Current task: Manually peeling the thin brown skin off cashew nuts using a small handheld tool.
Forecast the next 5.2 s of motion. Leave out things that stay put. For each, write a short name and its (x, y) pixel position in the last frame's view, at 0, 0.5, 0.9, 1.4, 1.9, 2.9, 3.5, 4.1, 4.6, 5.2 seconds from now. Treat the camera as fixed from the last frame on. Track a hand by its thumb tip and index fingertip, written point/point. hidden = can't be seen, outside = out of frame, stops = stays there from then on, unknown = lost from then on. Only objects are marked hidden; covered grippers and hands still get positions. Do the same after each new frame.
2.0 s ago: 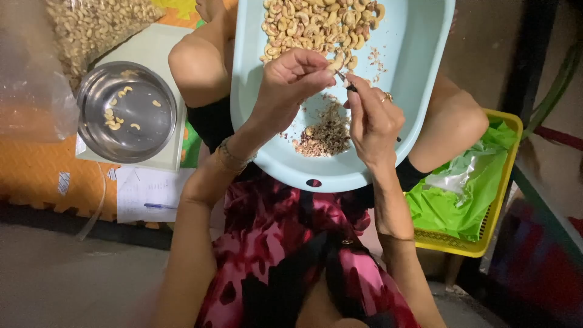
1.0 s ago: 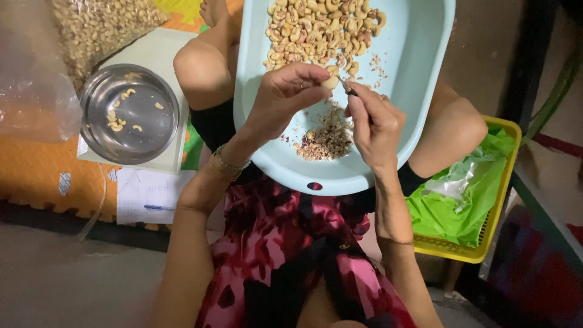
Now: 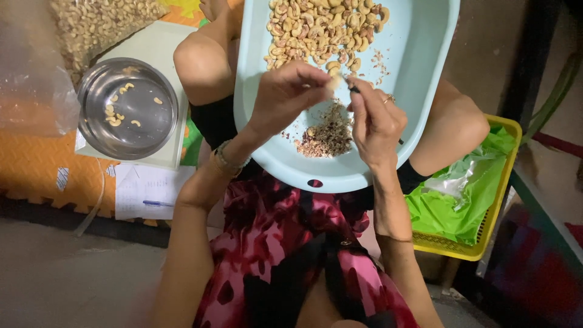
small black-handled peeling knife: (353, 88) (352, 90) (364, 95) (366, 90) (350, 94) (348, 89) (345, 91) (345, 89) (353, 88) (351, 87)
cashew nut: (333, 83) (340, 86) (343, 86) (343, 83) (336, 70) (339, 73) (334, 70) (332, 70) (331, 82) (334, 89)
left hand: (327, 96)/(328, 81) (335, 98)/(343, 77) (339, 96)/(346, 81) (332, 98)/(337, 71) (328, 89)/(329, 63) (328, 91)/(336, 62) (327, 90)/(332, 57) (326, 90)/(329, 62) (325, 100)/(327, 74) (328, 106)/(329, 84)

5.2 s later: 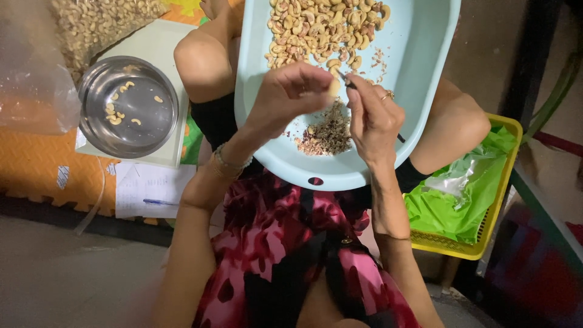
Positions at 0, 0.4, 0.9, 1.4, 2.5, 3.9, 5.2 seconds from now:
small black-handled peeling knife: (351, 85) (412, 78) (427, 71) (417, 71) (408, 70) (392, 71) (394, 81)
cashew nut: (333, 87) (195, 50) hidden hidden hidden hidden hidden
cashew nut: hidden hidden hidden hidden hidden (377, 69) (365, 79)
left hand: (327, 104)/(329, 82) (172, 57)/(187, 47) (153, 80)/(135, 62) outside/(285, 1) (333, 5)/(344, 3) (367, 79)/(382, 60) (355, 94)/(373, 76)
right hand: (349, 88)/(349, 74) (410, 84)/(408, 65) (427, 80)/(416, 66) (417, 78)/(406, 66) (409, 77)/(398, 64) (378, 79)/(385, 62) (377, 85)/(379, 81)

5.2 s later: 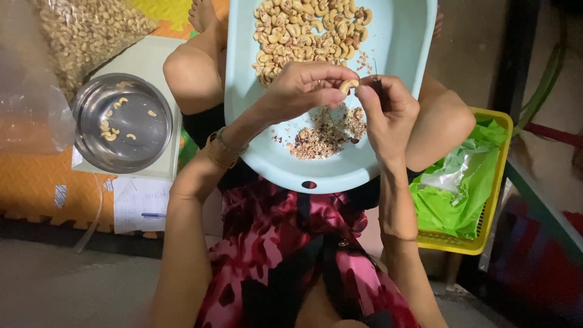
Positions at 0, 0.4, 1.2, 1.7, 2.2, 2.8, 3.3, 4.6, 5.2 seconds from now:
small black-handled peeling knife: (377, 85) (348, 99) (345, 98) (346, 93) (351, 90) (347, 91) (346, 89) (342, 89) (347, 90)
cashew nut: (349, 85) (337, 80) (335, 84) (334, 79) stops
left hand: (340, 99)/(356, 81) (330, 96)/(343, 74) (331, 100)/(340, 78) (330, 98)/(338, 72) (330, 94)/(338, 71) (329, 94)/(333, 72) (327, 95)/(332, 73) stops
right hand: (361, 89)/(363, 85) (347, 107)/(342, 94) (346, 104)/(343, 95) (349, 97)/(346, 87) (353, 93)/(353, 80) (349, 94)/(348, 86) (349, 91)/(347, 86) (344, 95)/(339, 88) (350, 94)/(346, 85)

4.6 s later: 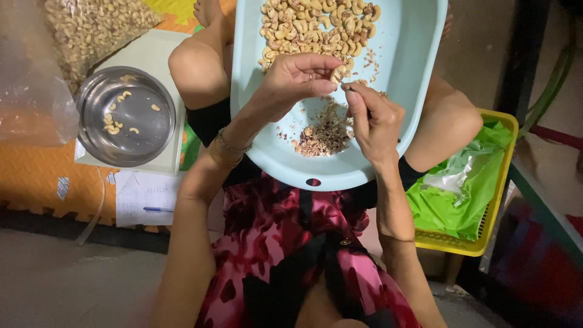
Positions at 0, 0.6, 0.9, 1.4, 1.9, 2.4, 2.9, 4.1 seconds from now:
small black-handled peeling knife: (348, 87) (353, 88) (352, 88) (351, 86) (362, 83) (351, 89) (352, 86) (355, 92)
cashew nut: (338, 74) (338, 75) (337, 75) (337, 74) (336, 75) (335, 74) (334, 76) (322, 90)
left hand: (328, 90)/(340, 66) (329, 92)/(340, 69) (330, 92)/(341, 71) (332, 91)/(339, 71) (330, 91)/(339, 70) (325, 84)/(339, 71) (324, 80)/(337, 75) (319, 106)/(323, 84)
right hand: (350, 94)/(346, 86) (356, 92)/(353, 83) (354, 92)/(353, 83) (353, 85)/(354, 80) (364, 87)/(366, 76) (353, 93)/(351, 84) (355, 85)/(358, 74) (339, 95)/(345, 79)

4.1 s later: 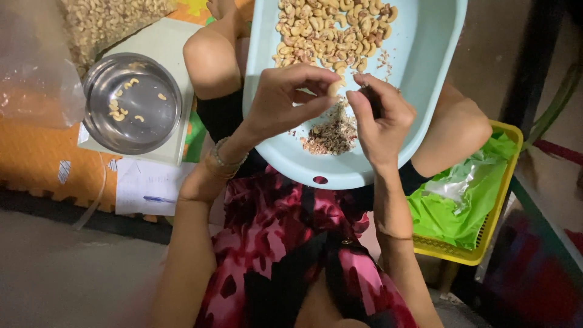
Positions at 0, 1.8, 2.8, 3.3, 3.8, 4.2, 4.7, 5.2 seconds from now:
small black-handled peeling knife: (368, 92) (434, 69) (410, 72) (408, 72) (406, 73) (368, 87) stops
cashew nut: hidden hidden (376, 74) (373, 77) (367, 80) (359, 81) (355, 79) (345, 79)
right hand: (351, 94)/(358, 78) (428, 71)/(420, 67) (391, 72)/(387, 71) (386, 75)/(383, 74) (389, 84)/(387, 72) (369, 94)/(368, 80) (369, 89)/(368, 78) (371, 86)/(375, 74)

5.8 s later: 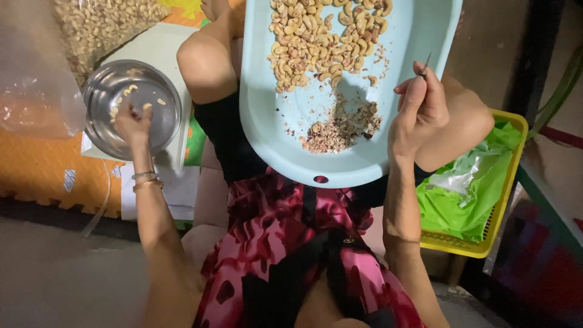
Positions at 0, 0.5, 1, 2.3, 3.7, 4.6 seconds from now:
small black-handled peeling knife: (422, 74) (418, 74) (416, 73) (366, 88) (361, 88) (359, 86)
cashew nut: hidden hidden hidden (360, 66) (352, 69) (347, 71)
left hand: (139, 103)/(132, 97) (319, 12)/(321, 7) unknown
right hand: (420, 80)/(415, 64) (415, 80)/(411, 66) (413, 80)/(410, 65) (364, 96)/(366, 78) (362, 95)/(360, 80) (365, 85)/(364, 75)

